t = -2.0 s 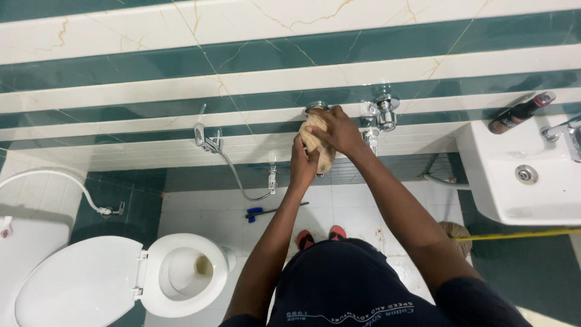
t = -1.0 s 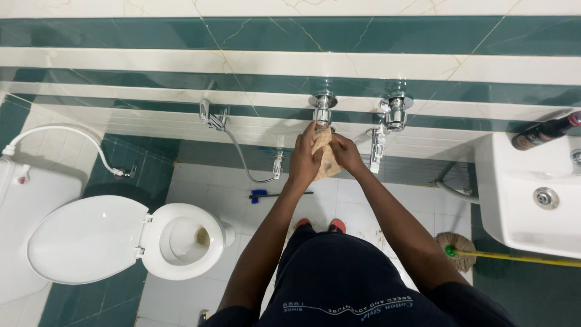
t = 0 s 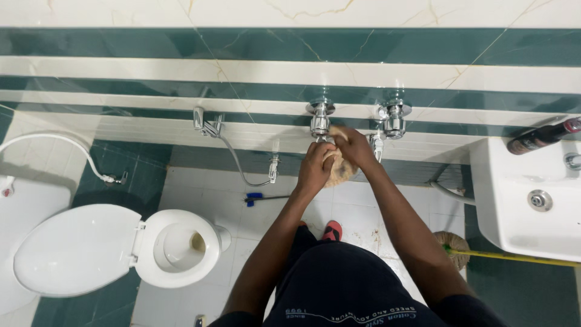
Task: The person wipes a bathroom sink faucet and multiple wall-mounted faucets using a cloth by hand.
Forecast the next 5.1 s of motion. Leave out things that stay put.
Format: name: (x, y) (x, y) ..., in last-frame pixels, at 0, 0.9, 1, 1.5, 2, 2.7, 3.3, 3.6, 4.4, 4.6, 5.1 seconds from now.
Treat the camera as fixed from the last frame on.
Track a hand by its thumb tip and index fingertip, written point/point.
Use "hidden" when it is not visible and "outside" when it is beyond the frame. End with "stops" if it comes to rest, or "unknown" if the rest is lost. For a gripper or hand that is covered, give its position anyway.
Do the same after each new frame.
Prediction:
beige cloth: (339, 162) (314, 119) (322, 123) (329, 143) (328, 178) (325, 163) (328, 178) (330, 176) (321, 170) (323, 174) (327, 185)
left hand: (333, 156)/(332, 146) (324, 124)/(316, 108) (325, 122)/(314, 105) (325, 134)/(311, 114) (323, 170)/(314, 154) (326, 160)/(321, 139) (323, 179)/(315, 159) (327, 160)/(321, 156) (316, 156)/(310, 152) (316, 158)/(311, 151) (321, 160)/(318, 151)
right hand: (335, 136)/(334, 125) (331, 125)/(343, 108) (325, 121)/(330, 106) (332, 129)/(330, 117) (332, 164)/(326, 153) (324, 162)/(328, 144) (329, 170)/(330, 156) (339, 148)/(347, 144) (328, 146)/(332, 133) (327, 167)/(331, 151) (329, 155)/(321, 153)

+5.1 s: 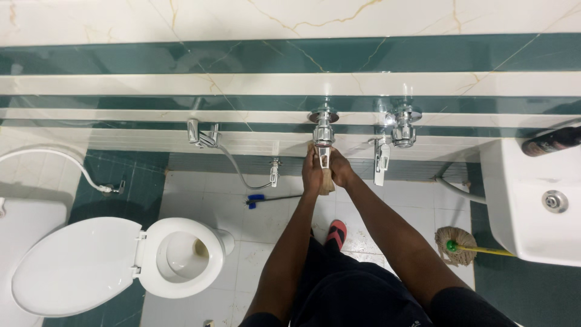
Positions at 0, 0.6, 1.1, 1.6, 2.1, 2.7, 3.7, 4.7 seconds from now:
beige cloth: (326, 179) (320, 174) (322, 174) (319, 146) (327, 136) (327, 142) (317, 139) (326, 175)
left hand: (318, 155)/(314, 146) (318, 156)/(312, 145) (317, 166)/(313, 151) (324, 141)/(311, 127) (328, 142)/(324, 128) (324, 153)/(322, 137) (328, 157)/(318, 130) (323, 158)/(315, 142)
right hand: (326, 148)/(318, 147) (321, 139)/(321, 138) (324, 155)/(324, 146) (326, 129)/(346, 117) (326, 136)/(329, 127) (328, 144)/(328, 131) (328, 149)/(327, 133) (327, 152)/(333, 143)

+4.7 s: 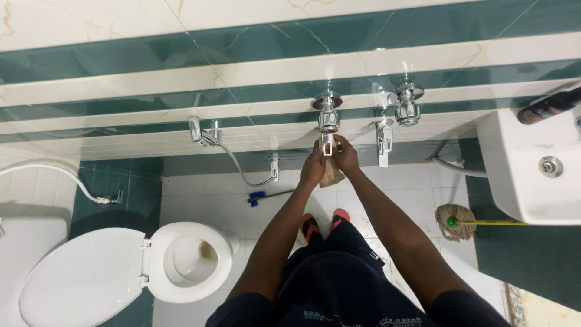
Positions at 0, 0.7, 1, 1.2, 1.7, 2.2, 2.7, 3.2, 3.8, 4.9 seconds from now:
beige cloth: (330, 170) (341, 126) (329, 98) (324, 111) (331, 105) (329, 131) (327, 144) (320, 106) (321, 121) (402, 112)
left hand: (326, 153)/(316, 138) (330, 132)/(305, 105) (334, 132)/(320, 97) (330, 135)/(316, 108) (335, 137)/(320, 105) (329, 152)/(324, 128) (325, 164)/(323, 136) (325, 132)/(312, 108) (324, 136)/(313, 109) (392, 110)/(383, 88)
right hand: (329, 147)/(334, 137) (355, 117)/(373, 102) (326, 105)/(339, 90) (325, 124)/(336, 105) (340, 126)/(348, 101) (338, 145)/(339, 124) (339, 157)/(334, 137) (325, 126)/(330, 106) (325, 123)/(331, 106) (413, 106)/(419, 93)

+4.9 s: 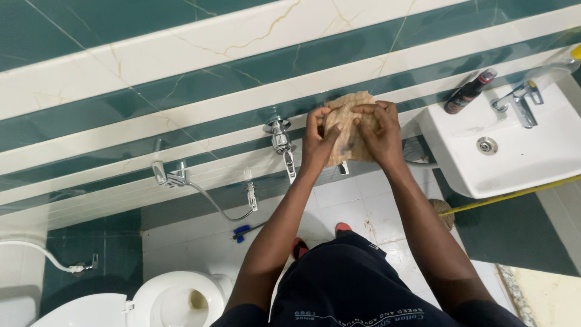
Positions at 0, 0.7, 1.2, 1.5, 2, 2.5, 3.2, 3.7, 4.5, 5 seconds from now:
beige cloth: (349, 127) (335, 112) (336, 135) (337, 128) (346, 131) (340, 137) (344, 159) (334, 156) (329, 170) (341, 168)
left hand: (340, 127)/(329, 110) (342, 123)/(328, 107) (342, 141)/(320, 125) (346, 152)/(326, 128) (350, 147)/(340, 120) (341, 152)/(329, 127) (343, 172)/(328, 153) (341, 170)/(332, 148) (339, 184)/(323, 166) (345, 171)/(335, 157)
right hand: (355, 121)/(357, 109) (342, 110)/(346, 110) (337, 120)/(336, 132) (341, 134)/(352, 114) (344, 121)/(346, 118) (336, 128)/(342, 120) (347, 150)/(355, 139) (339, 154)/(336, 149) (335, 167)/(341, 150) (343, 153)/(334, 155)

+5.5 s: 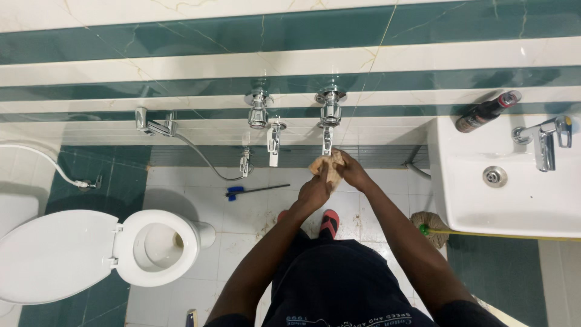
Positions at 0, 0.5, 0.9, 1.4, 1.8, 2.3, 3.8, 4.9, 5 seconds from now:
beige cloth: (329, 168) (330, 146) (352, 171) (329, 148) (323, 140) (322, 165) (323, 108) (330, 134) (317, 151)
left hand: (332, 184)/(324, 160) (347, 162)/(335, 141) (349, 168)/(349, 164) (327, 166)/(320, 145) (331, 157)/(320, 127) (319, 176)/(321, 160) (330, 129)/(299, 101) (329, 165)/(323, 137) (324, 178)/(317, 149)
right hand: (333, 165)/(331, 147) (334, 127)/(330, 126) (343, 152)/(340, 146) (329, 144)/(336, 141) (325, 138)/(331, 129) (327, 168)/(325, 163) (335, 117)/(363, 99) (333, 144)/(339, 129) (320, 155)/(329, 133)

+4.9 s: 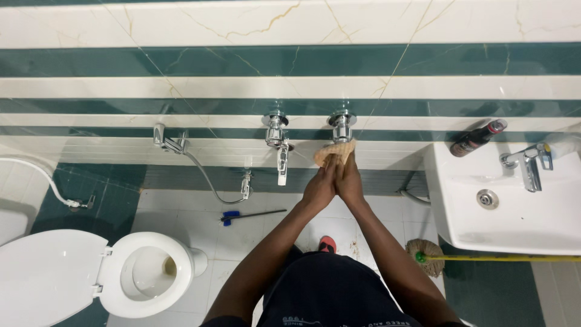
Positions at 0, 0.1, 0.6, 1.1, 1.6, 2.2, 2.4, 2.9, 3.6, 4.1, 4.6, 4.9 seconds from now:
beige cloth: (335, 153) (323, 168) (287, 129) (282, 147) (282, 145) (283, 135) (282, 148) (286, 143) (287, 184) (294, 168) (287, 189) (290, 182)
left hand: (334, 182)/(328, 155) (329, 194)/(323, 166) (296, 146)/(276, 122) (284, 171)/(274, 142) (289, 173)/(279, 148) (284, 156)/(280, 130) (284, 168)/(279, 140) (285, 159)/(282, 132) (287, 200)/(289, 174) (298, 176)/(291, 151) (295, 209)/(288, 185) (298, 189)/(288, 169)
right hand: (339, 161)/(343, 148) (327, 172)/(335, 151) (291, 140)/(312, 126) (283, 159)/(298, 144) (283, 162)/(293, 133) (281, 147)/(299, 126) (282, 156)/(295, 136) (291, 159)/(302, 134) (294, 196)/(301, 176) (293, 162)/(299, 152) (294, 193)/(299, 179) (293, 176)/(299, 163)

